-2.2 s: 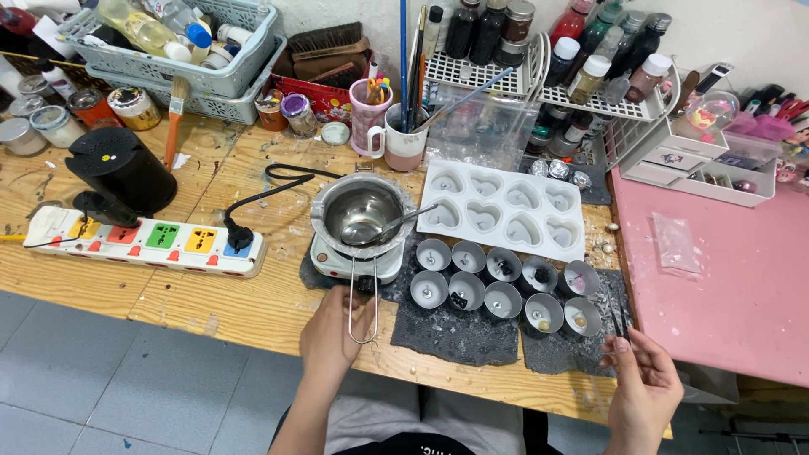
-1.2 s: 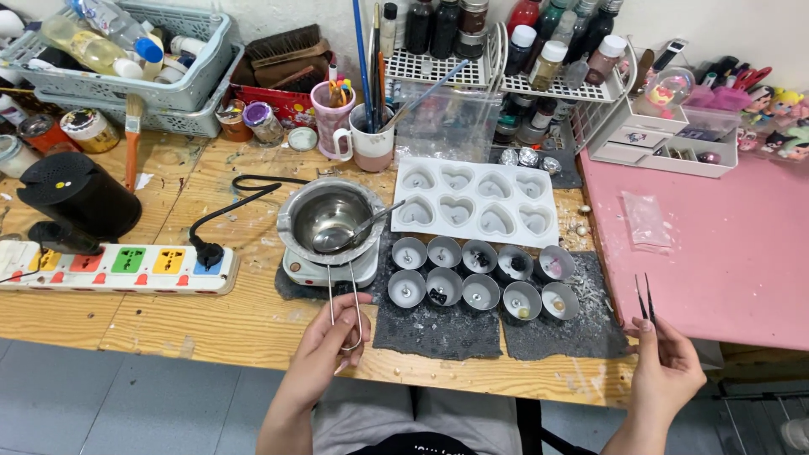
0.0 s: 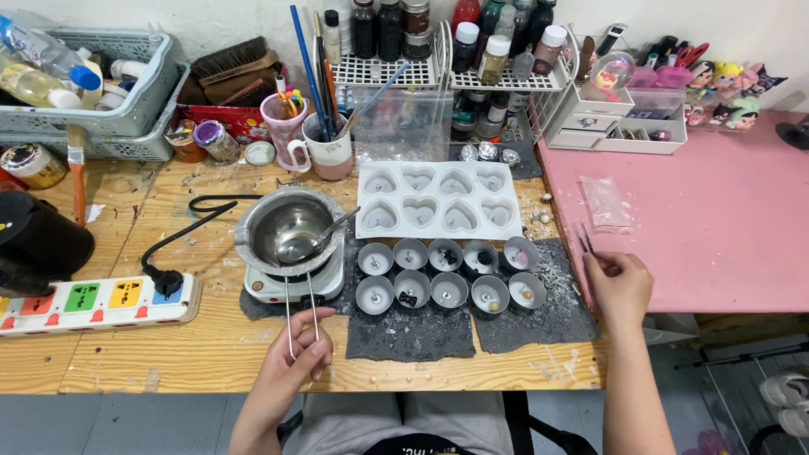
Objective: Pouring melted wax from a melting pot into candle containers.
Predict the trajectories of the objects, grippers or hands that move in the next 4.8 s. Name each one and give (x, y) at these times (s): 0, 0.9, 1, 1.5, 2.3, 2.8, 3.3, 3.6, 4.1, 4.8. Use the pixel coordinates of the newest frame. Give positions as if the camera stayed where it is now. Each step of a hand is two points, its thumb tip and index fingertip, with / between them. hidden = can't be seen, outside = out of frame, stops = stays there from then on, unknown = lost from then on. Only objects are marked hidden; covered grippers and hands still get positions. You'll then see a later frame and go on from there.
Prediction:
small clear zip bag: (605, 202) (609, 196) (612, 194) (514, 241) (482, 236) (494, 245) (492, 234) (493, 225) (498, 222) (488, 217)
left hand: (324, 343)/(331, 315) (408, 410)/(412, 375) (432, 402)/(434, 368) (516, 262)/(528, 203) (500, 257)/(481, 178) (493, 272)/(500, 194) (492, 247)/(502, 193) (487, 246)/(500, 193) (493, 246)/(501, 195) (490, 237)/(490, 191)
right hand: (588, 255)/(600, 255) (606, 220)/(606, 214) (610, 215)/(609, 213) (522, 230)/(526, 218) (529, 215)/(535, 205) (503, 247)/(497, 246) (503, 237)/(503, 234) (544, 211)/(547, 202) (525, 223)/(530, 215) (536, 226)/(542, 205)

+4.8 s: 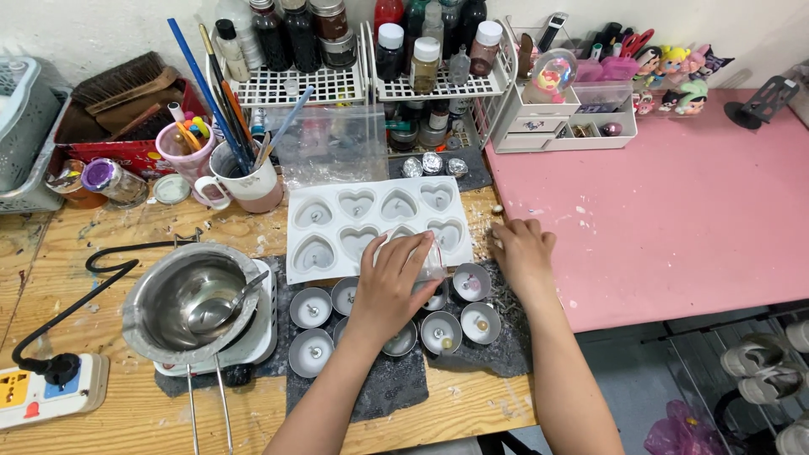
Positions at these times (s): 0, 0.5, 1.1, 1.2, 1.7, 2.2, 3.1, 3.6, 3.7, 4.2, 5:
small clear zip bag: (431, 263) (432, 265) (434, 270) (434, 271) (434, 267) (435, 274) (435, 271) (435, 273) (433, 273) (381, 262) (390, 268)
small pearl bead with gold cap: (497, 210) (497, 210) (497, 210) (497, 210) (497, 210) (497, 210) (468, 242) (447, 265) hidden hidden hidden
left hand: (436, 283)/(429, 235) (435, 287)/(431, 237) (440, 292)/(433, 242) (441, 293)/(434, 243) (439, 290)/(429, 239) (442, 292)/(434, 243) (445, 290)/(433, 241) (444, 293)/(432, 243) (441, 293)/(433, 244) (353, 240)/(383, 205) (355, 239)/(395, 211)
right hand: (491, 250)/(496, 227) (493, 244)/(494, 237) (487, 237)/(489, 222) (482, 242)/(478, 224) (491, 240)/(491, 231) (455, 268)/(452, 255) (498, 236)/(494, 226) (460, 274)/(457, 261) (452, 275)/(451, 265) (478, 233)/(479, 227) (465, 223)/(461, 218)

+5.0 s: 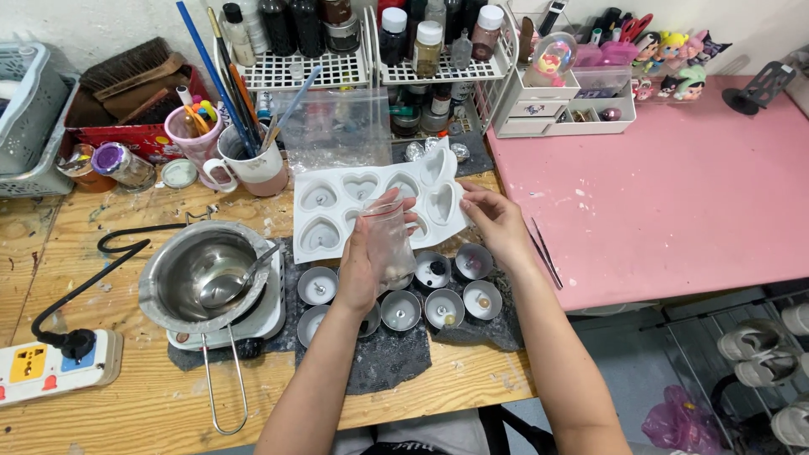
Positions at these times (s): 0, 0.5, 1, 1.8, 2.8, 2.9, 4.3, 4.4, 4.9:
small clear zip bag: (391, 245) (393, 243) (392, 245) (430, 256) (439, 257) (475, 232) (506, 210) stops
left hand: (357, 216)/(396, 190) (358, 213)/(398, 187) (356, 216)/(394, 188) (423, 242)/(431, 224) (424, 239)/(437, 233) (402, 231)/(420, 208) (438, 292)/(435, 251) (439, 291)/(434, 250) (445, 284)/(421, 245)
right hand: (464, 204)/(460, 200) (451, 174)/(448, 173) (478, 207)/(477, 205) (442, 241)/(443, 234) (458, 238)/(452, 234) (520, 209)/(508, 210) (463, 279)/(480, 237) (460, 280)/(480, 238) (446, 322)/(466, 279)

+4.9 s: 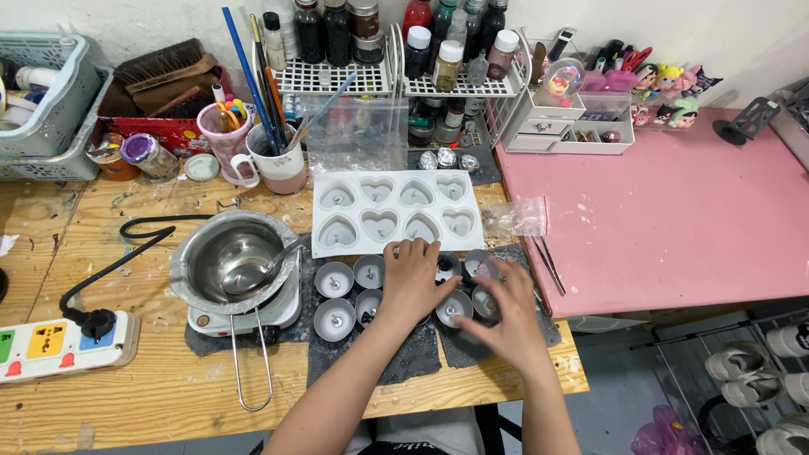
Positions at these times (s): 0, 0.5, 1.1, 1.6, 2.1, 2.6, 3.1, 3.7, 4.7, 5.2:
tealight cup with yellow piece: (454, 308) (454, 308) (451, 306) (451, 303) (450, 303) (450, 301) (468, 281) (484, 292) (497, 306) (472, 309)
left hand: (455, 282)/(433, 244) (460, 275)/(434, 247) (453, 377)/(438, 335) (455, 374)/(438, 342) (455, 379)/(436, 346) (462, 384)/(440, 339) (468, 377)/(436, 341) (490, 390)/(460, 327) (495, 373)/(455, 310) (469, 335)/(454, 323)
right hand: (455, 318)/(477, 278) (447, 329)/(466, 295) (443, 326)/(459, 290) (445, 324)/(448, 323) (442, 322)/(450, 321) (441, 322)/(446, 320) (469, 300)/(475, 297) (501, 300)/(502, 302) (507, 316)/(510, 315) (475, 323)/(481, 325)

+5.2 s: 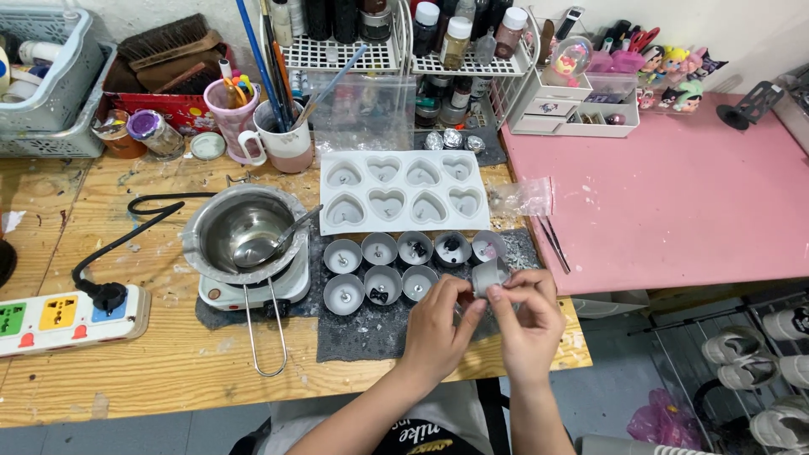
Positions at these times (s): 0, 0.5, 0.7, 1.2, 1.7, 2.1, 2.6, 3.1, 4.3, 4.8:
metal melting pot with wire handle: (245, 233) (245, 233) (245, 233) (245, 233) (245, 233) (245, 233) (249, 231) (255, 230) (269, 236) (270, 237)
metal spoon: (276, 240) (276, 240) (276, 240) (276, 240) (276, 240) (288, 235) (303, 229) (304, 199) (316, 204) (320, 209)
tealight cup with yellow piece: (489, 278) (477, 283) (476, 284) (434, 283) (78, 263) (82, 265) outside stops
left hand: (485, 304)/(470, 293) (459, 292)/(452, 295) (457, 289)/(451, 291) (431, 292)/(426, 296) (359, 361)/(365, 347) (289, 398)/(302, 327) (270, 324)/(300, 315) (263, 327)/(289, 328) (248, 346)/(267, 350) (249, 351)/(265, 354)
right hand: (490, 293)/(496, 295) (467, 301)/(475, 308) (464, 300)/(471, 309) (452, 298)/(459, 299) (280, 256)/(278, 241) (233, 253)/(241, 243) (276, 220)/(285, 215) (271, 215)/(254, 206) (288, 229)/(270, 224) (293, 230)/(276, 223)

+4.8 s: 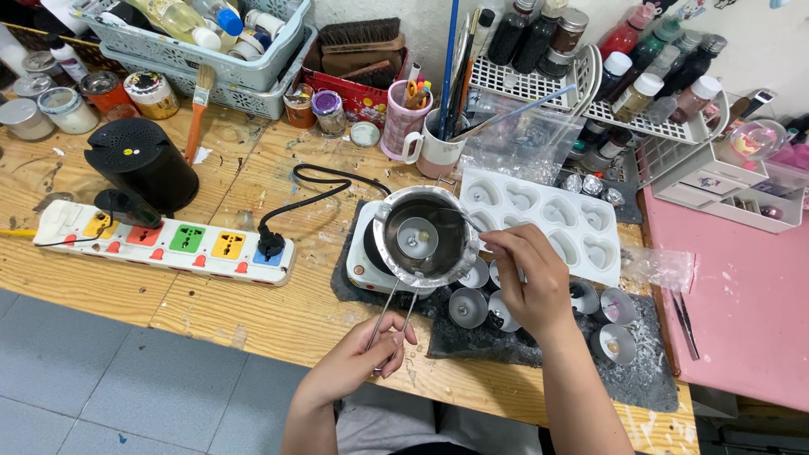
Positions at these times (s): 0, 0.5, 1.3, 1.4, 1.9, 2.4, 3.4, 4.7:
metal spoon: (470, 224) (467, 235) (471, 234) (471, 238) (458, 249) (477, 233) (655, 359) (624, 388)
tealight cup with yellow piece: (417, 238) (417, 238) (417, 238) (417, 238) (408, 246) (433, 220) (619, 318) (591, 335)
right hand: (494, 245)/(487, 235) (488, 240)/(482, 233) (513, 234)/(505, 229) (511, 235)/(502, 231) (497, 242)/(485, 240) (532, 229)/(517, 227) (730, 379)/(710, 370) (699, 404)/(687, 397)

